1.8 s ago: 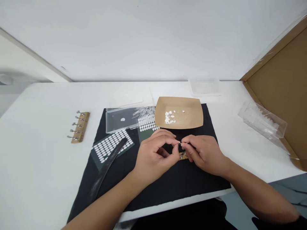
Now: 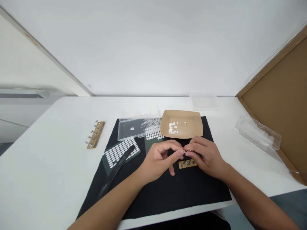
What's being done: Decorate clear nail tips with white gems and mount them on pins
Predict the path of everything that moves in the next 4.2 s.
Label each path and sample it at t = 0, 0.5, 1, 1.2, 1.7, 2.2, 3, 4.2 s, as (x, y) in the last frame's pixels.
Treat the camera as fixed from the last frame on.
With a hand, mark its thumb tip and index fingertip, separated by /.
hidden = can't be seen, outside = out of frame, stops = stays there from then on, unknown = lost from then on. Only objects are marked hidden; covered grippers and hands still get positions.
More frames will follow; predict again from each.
small metal nail-holder pin: (185, 153) (185, 153) (185, 153) (186, 152) (186, 148) (187, 148) (194, 160) (192, 164)
left hand: (184, 153)/(184, 156) (186, 154)/(185, 157) (186, 153)/(186, 157) (185, 151)/(184, 155) (175, 143)/(177, 143) (167, 130)/(167, 131) (188, 172)/(186, 154) (188, 168)/(187, 161)
right hand: (186, 152)/(183, 151) (188, 152)/(183, 150) (189, 151)/(185, 151) (189, 149)/(185, 150) (188, 147)/(187, 148) (189, 147)/(189, 149) (193, 157)/(195, 158) (195, 161)/(195, 161)

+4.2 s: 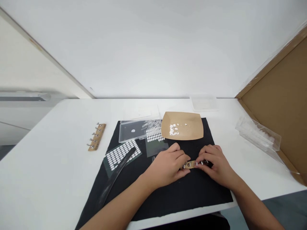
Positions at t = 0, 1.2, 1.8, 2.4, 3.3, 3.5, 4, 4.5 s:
small metal nail-holder pin: (196, 164) (201, 163) (202, 162) (192, 159) (190, 160) (189, 158) (189, 157) (186, 157)
left hand: (189, 169)/(188, 162) (189, 170)/(188, 162) (187, 169)/(187, 162) (186, 163)/(192, 159) (185, 159)/(187, 161) (185, 157)/(187, 158) (183, 156)/(189, 156) (182, 154)/(183, 158)
right hand: (197, 163)/(197, 163) (200, 162)/(202, 164) (201, 161)/(203, 163) (191, 159)/(191, 162) (187, 164)/(189, 163) (187, 162)/(189, 161) (187, 160)/(189, 158) (186, 160)/(188, 160)

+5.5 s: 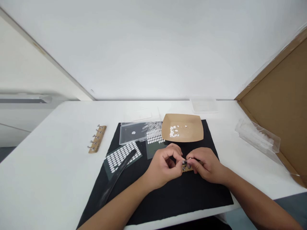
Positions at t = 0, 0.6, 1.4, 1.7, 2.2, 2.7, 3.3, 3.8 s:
small metal nail-holder pin: (187, 161) (189, 158) (187, 157) (187, 154) (196, 147) (208, 159) (202, 166) (201, 165)
left hand: (184, 162)/(181, 165) (187, 162)/(187, 161) (175, 143)/(177, 143) (168, 133)/(170, 133) (184, 158)/(188, 152) (193, 178)/(195, 161) (190, 171)/(192, 162) (190, 172)/(192, 163)
right hand: (187, 160)/(189, 167) (189, 156)/(186, 160) (190, 159)/(186, 157) (191, 155)/(187, 154) (196, 148)/(194, 146) (209, 160)/(206, 158) (201, 164)/(199, 164) (202, 166)/(200, 163)

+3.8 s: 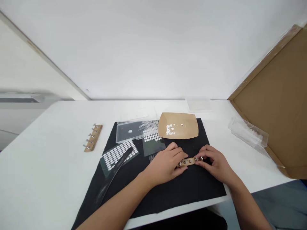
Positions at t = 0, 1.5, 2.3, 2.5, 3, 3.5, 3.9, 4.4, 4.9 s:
small metal nail-holder pin: (201, 158) (184, 147) (186, 153) (185, 152) (185, 151) (183, 152) (183, 152) (182, 154) (183, 155)
left hand: (186, 167)/(187, 159) (179, 153)/(185, 148) (182, 154)/(185, 153) (183, 156)/(186, 151) (180, 152)/(184, 152) (179, 152)/(182, 152) (178, 150)/(181, 151) (178, 154)/(180, 156) (182, 157)/(180, 158)
right hand: (197, 161)/(195, 159) (183, 149)/(183, 152) (186, 155)/(184, 156) (186, 155)/(184, 158) (185, 154)/(185, 156) (184, 154)/(185, 156) (183, 154)/(186, 156) (183, 156)/(184, 159) (184, 156)/(184, 161)

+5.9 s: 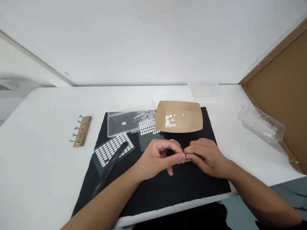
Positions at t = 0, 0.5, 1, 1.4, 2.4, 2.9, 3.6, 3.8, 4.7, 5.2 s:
small metal nail-holder pin: (186, 156) (186, 156) (186, 155) (186, 154) (184, 157) (183, 158) (192, 144) (203, 144) (207, 156) (205, 155)
left hand: (185, 159)/(184, 159) (184, 155)/(184, 159) (185, 157)/(184, 156) (185, 154)/(184, 156) (184, 159)/(179, 160) (172, 142)/(170, 145) (164, 131)/(169, 128) (168, 141)/(174, 141) (183, 164)/(182, 158) (183, 164)/(182, 157)
right hand: (186, 157)/(184, 158) (187, 155)/(184, 159) (187, 154)/(184, 158) (187, 154)/(184, 154) (185, 155)/(183, 152) (184, 156)/(182, 154) (191, 142)/(190, 142) (201, 144)/(200, 143) (205, 157)/(204, 155) (204, 155)/(204, 155)

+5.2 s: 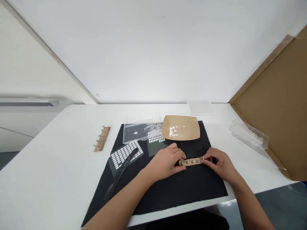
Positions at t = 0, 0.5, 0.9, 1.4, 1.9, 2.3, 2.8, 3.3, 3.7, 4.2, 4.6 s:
clear nail tip: hidden hidden hidden hidden hidden hidden (164, 145) (190, 185) (187, 184) (189, 178) (198, 139)
left hand: (184, 168)/(184, 161) (182, 168)/(182, 161) (181, 162)/(179, 158) (148, 192)/(155, 183) (156, 160)/(156, 160) (162, 155)/(162, 155) (160, 147)/(165, 145) (188, 187)/(187, 189) (185, 189)/(185, 194) (188, 181)/(188, 188) (140, 165)/(131, 158)
right hand: (202, 160)/(202, 160) (201, 165)/(199, 158) (200, 164)/(199, 159) (200, 164)/(199, 158) (200, 164)/(199, 159) (200, 163)/(199, 157) (205, 164)/(205, 152) (192, 199)/(191, 182) (183, 192)/(186, 189) (189, 186)/(191, 186) (201, 141)/(200, 142)

